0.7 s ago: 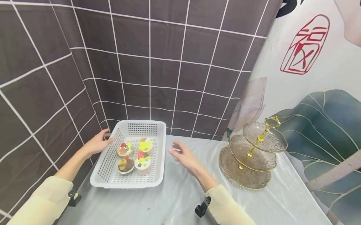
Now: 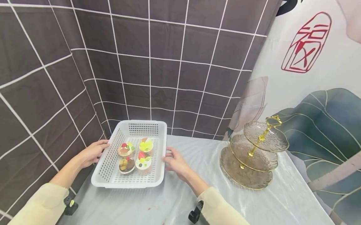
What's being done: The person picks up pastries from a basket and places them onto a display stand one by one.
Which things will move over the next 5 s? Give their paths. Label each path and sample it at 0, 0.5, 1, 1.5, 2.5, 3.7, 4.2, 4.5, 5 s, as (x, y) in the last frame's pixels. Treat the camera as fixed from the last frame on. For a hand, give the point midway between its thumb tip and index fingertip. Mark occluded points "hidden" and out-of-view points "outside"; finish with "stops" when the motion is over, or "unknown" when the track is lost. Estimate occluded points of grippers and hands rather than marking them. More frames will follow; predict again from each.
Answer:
white plastic basket: (132, 154) (140, 151) (167, 151) (187, 157) (188, 160) stops
cream fruit tart with strawberry and green leaves: (126, 150) (132, 145) (157, 145) (173, 151) stops
chocolate cupcake with yellow fruit: (127, 165) (134, 162) (159, 162) (178, 168) (180, 171) stops
pink cupcake with strawberry and blueberry: (144, 163) (151, 160) (176, 161) (194, 167) (196, 170) stops
pink cupcake with yellow topping: (146, 146) (153, 142) (177, 142) (193, 148) stops
left hand: (110, 144) (118, 140) (144, 139) (162, 144) (165, 141) stops
right hand: (165, 154) (173, 152) (200, 152) (219, 159) (218, 160) (173, 149) (175, 155) (177, 156) (174, 155)

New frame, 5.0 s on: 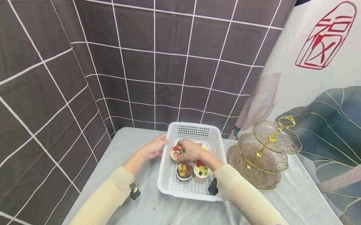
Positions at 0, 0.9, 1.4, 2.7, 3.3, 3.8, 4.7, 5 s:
cream fruit tart with strawberry and green leaves: (177, 153) (201, 145) (229, 141) (275, 131) (274, 134) stops
right hand: (178, 155) (203, 147) (232, 144) (282, 133) (280, 136) (281, 134) (211, 149) (196, 154)

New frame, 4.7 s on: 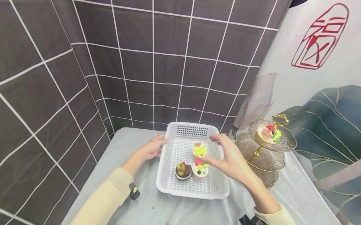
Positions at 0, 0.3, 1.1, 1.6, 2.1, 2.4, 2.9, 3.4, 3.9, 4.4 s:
chocolate cupcake with yellow fruit: (183, 171) (183, 171) (183, 171) (184, 171) (184, 171) (183, 170) (186, 163) (206, 156) (226, 154) (253, 149)
right hand: (209, 148) (194, 152) (184, 164) (184, 170) (185, 173) (185, 173) (187, 165) (208, 157) (229, 155) (258, 151)

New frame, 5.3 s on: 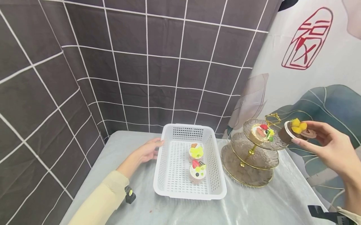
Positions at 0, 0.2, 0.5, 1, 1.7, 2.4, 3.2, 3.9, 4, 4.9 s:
chocolate cupcake with yellow fruit: (294, 131) (296, 129) (289, 131) (282, 133) stops
right hand: (303, 133) (305, 132) (298, 133) (288, 135) (287, 134) (290, 127) (226, 146) (201, 162) (201, 162) (198, 168)

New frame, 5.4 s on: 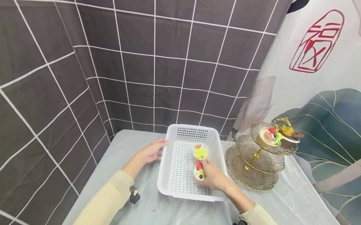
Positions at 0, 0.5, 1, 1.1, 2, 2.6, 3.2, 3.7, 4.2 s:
pink cupcake with strawberry and blueberry: (200, 173) (200, 167) (218, 155) (223, 154) (245, 152) (249, 150) stops
right hand: (199, 174) (201, 169) (221, 156) (226, 156) (253, 154) (255, 151) (257, 149) (256, 149) (257, 152)

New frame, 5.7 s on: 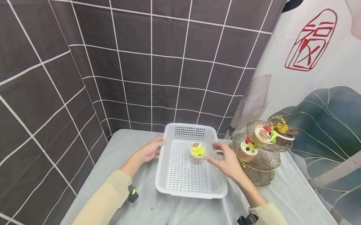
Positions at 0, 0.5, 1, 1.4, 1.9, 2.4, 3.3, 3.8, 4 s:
pink cupcake with yellow topping: (197, 151) (197, 151) (197, 151) (195, 153) (203, 150) (224, 151) (256, 163) (273, 165) (276, 164)
right hand: (212, 152) (202, 147) (199, 152) (197, 154) (206, 151) (228, 152) (260, 163) (277, 165) (281, 163)

